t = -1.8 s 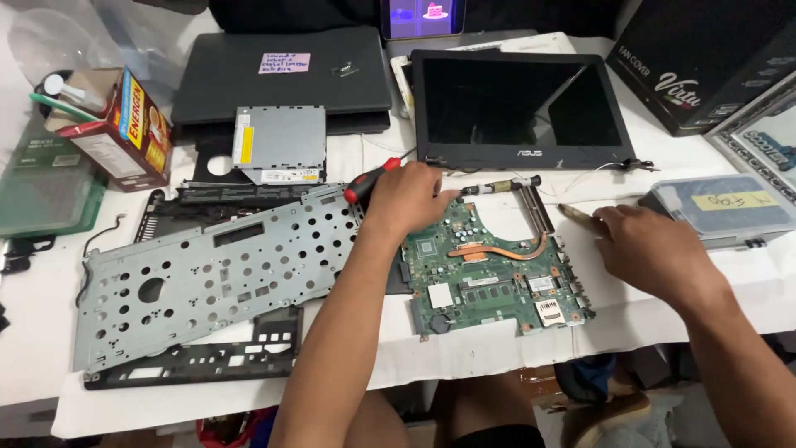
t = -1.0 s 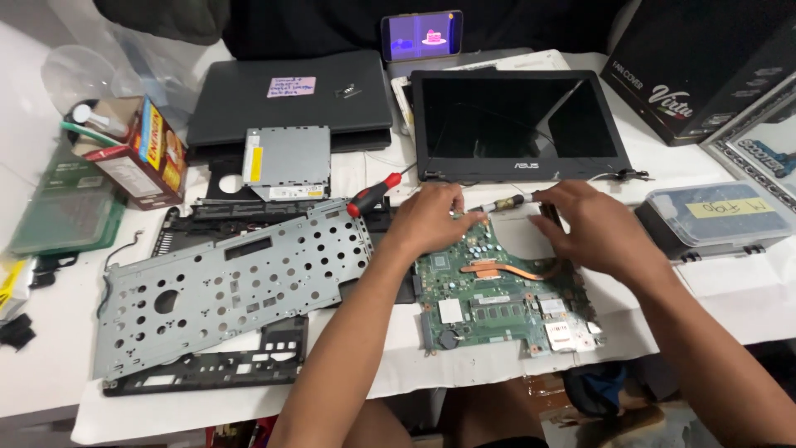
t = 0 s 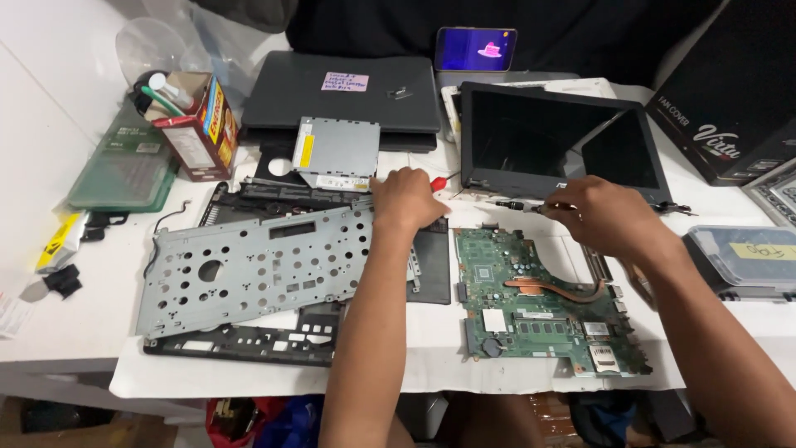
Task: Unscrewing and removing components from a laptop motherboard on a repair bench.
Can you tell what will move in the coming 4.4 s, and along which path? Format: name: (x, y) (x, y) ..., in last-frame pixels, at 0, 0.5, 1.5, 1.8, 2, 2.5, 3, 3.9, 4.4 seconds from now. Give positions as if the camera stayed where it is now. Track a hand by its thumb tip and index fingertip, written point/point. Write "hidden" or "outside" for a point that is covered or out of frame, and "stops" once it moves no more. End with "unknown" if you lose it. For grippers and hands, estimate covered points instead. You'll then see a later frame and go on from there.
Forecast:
red and black screwdriver: (430, 188) (415, 151) (412, 116) (442, 125) (471, 129) (560, 138) (591, 152) (585, 179) (586, 180)
small black and yellowish precision screwdriver: (535, 207) (487, 216) hidden hidden hidden hidden (408, 175) stops
left hand: (434, 208)/(425, 202) (416, 159)/(405, 161) (416, 120)/(409, 127) (444, 118)/(446, 130) (449, 121)/(448, 122) (468, 141)/(471, 150) (501, 169)/(488, 187) (516, 229)/(515, 235) (514, 228)/(502, 217)
right hand: (555, 212)/(552, 203) (497, 223)/(499, 223) (438, 165)/(441, 134) (447, 185)/(445, 137) (490, 160)/(485, 135) (595, 134)/(581, 130) (624, 124)/(628, 129) (598, 149)/(611, 144) (597, 148)/(610, 147)

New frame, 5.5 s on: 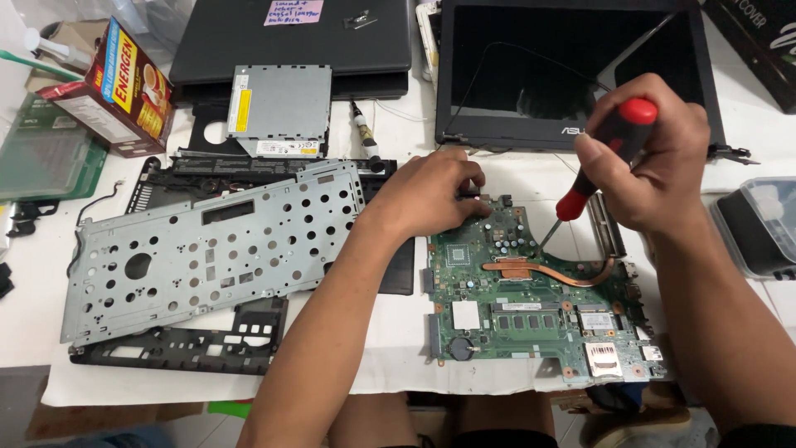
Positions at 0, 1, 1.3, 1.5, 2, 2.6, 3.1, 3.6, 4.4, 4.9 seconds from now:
red and black screwdriver: (590, 182) (588, 182) (596, 197) (590, 215) (598, 216) (578, 216) (618, 235) (600, 237) (603, 226) (595, 226)
left hand: (490, 211)/(477, 190) (490, 212)/(476, 190) (489, 213)/(476, 189) (490, 213)/(477, 191) (487, 219)/(477, 200) (501, 212)/(508, 185) (573, 271)/(567, 274) (567, 283)/(541, 282) (565, 273)/(563, 270) (564, 284)/(529, 274)
right hand: (584, 139)/(597, 128) (584, 141)/(596, 130) (582, 158)/(620, 152) (629, 197)/(640, 194) (576, 181)/(661, 183) (573, 217)/(596, 170) (628, 239)/(646, 206) (579, 209)/(639, 197) (596, 207)/(636, 182) (597, 235)/(587, 167)

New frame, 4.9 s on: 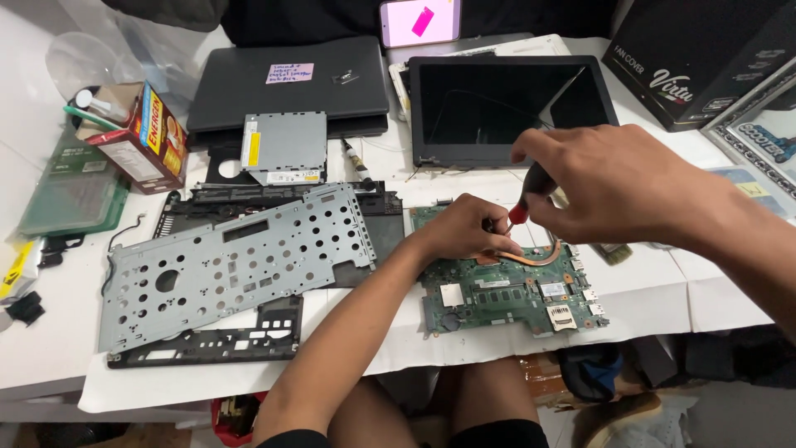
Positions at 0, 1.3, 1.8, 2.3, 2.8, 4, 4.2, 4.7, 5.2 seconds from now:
left hand: (520, 253)/(493, 248) (510, 248)/(507, 242) (503, 246)/(505, 246) (505, 249)/(497, 249) stops
right hand: (531, 200)/(520, 158) (526, 179)/(530, 151) (520, 178)/(527, 161) (516, 205)/(513, 152) (511, 182)/(527, 145) (534, 204)/(523, 180) (526, 194)/(528, 178) (532, 213)/(513, 166) (522, 195)/(518, 164)

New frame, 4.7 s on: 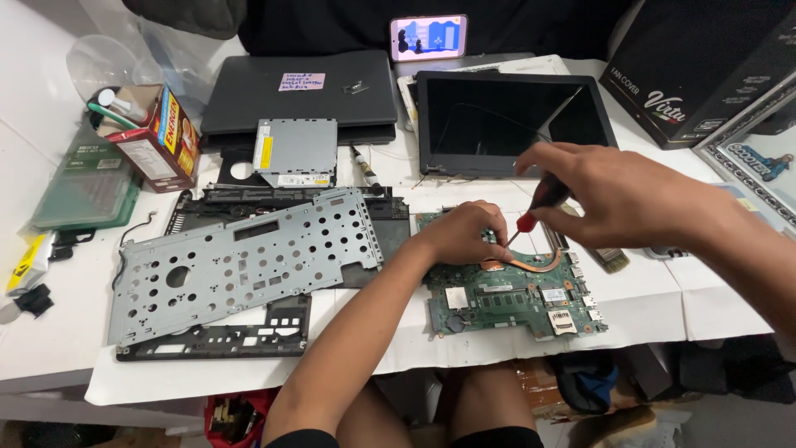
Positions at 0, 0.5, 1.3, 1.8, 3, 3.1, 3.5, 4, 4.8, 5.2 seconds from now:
left hand: (511, 259)/(501, 255) (510, 260)/(503, 254) (511, 260)/(502, 255) (510, 259)/(502, 254) (512, 260)/(502, 255) (510, 259)/(502, 255) (510, 257)/(503, 253) (510, 258)/(503, 254) (492, 248)/(502, 254) (484, 249)/(502, 256)
right hand: (538, 219)/(519, 175) (528, 203)/(524, 173) (529, 215)/(519, 184) (516, 209)/(535, 176) (531, 190)/(534, 162) (517, 209)/(539, 157) (518, 180)/(553, 153) (527, 193)/(538, 170) (531, 209)/(544, 172) (524, 209)/(547, 191)

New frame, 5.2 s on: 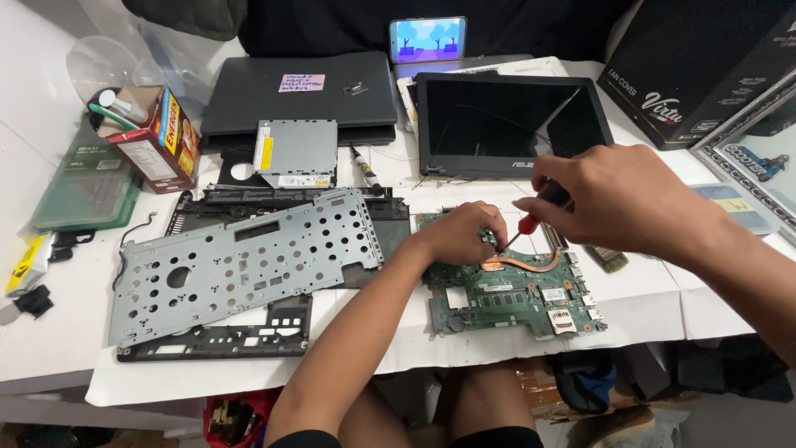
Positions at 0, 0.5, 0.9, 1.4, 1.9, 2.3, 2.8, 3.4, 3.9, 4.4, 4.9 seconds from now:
red and black screwdriver: (537, 213) (532, 210) (528, 206) (528, 206) (527, 204) (526, 204) (526, 206) (537, 194) (544, 188) (569, 146) (560, 168)
left hand: (485, 249)/(502, 256) (485, 249)/(503, 257) (483, 250)/(499, 256) (495, 254)/(501, 258) (495, 254)/(500, 257) (490, 256)/(501, 257) (490, 254)/(499, 257) (490, 252)/(503, 256) (510, 254)/(499, 255) (478, 188)/(454, 204) (471, 199)/(462, 205)
right hand: (525, 210)/(547, 191) (540, 216)/(529, 188) (520, 223)/(522, 169) (520, 193)/(530, 179) (516, 218)/(514, 153) (517, 190)/(516, 154) (521, 200)/(519, 162) (533, 186)/(539, 153) (541, 177)/(551, 146) (601, 122)/(614, 121) (587, 149)/(599, 149)

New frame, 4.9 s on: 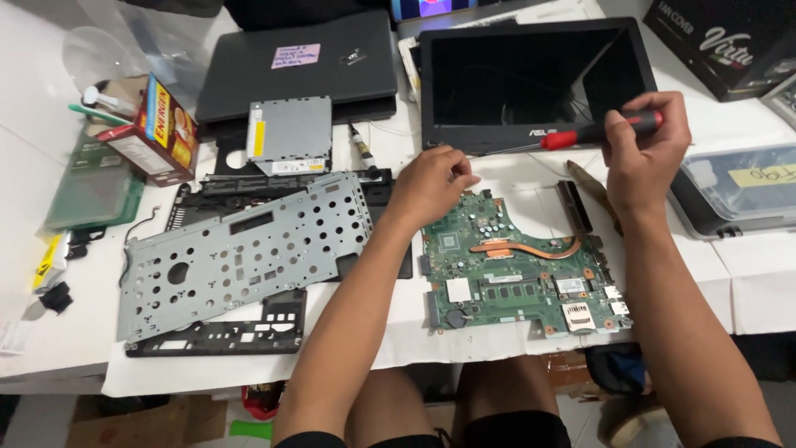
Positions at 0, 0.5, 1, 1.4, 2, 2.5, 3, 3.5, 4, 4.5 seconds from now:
red and black screwdriver: (581, 137) (571, 143) (569, 143) (569, 144) (568, 144) (569, 142) (571, 141) (570, 141) (564, 146) (576, 142)
left hand: (477, 178)/(467, 184) (471, 174)/(474, 176) (467, 173)/(471, 172) (466, 173)/(471, 177) (467, 174)/(471, 173) (466, 175)/(470, 175) (463, 173)/(470, 172) (457, 178)/(464, 178) (470, 187)/(467, 193) (455, 186)/(460, 200)
right hand: (615, 113)/(630, 112) (603, 119)/(618, 116) (601, 120)/(618, 115) (600, 119)/(616, 117) (600, 119)/(615, 116) (601, 118)/(617, 115) (602, 118)/(617, 114) (602, 118)/(618, 115) (592, 122)/(608, 117) (610, 116)/(626, 115)

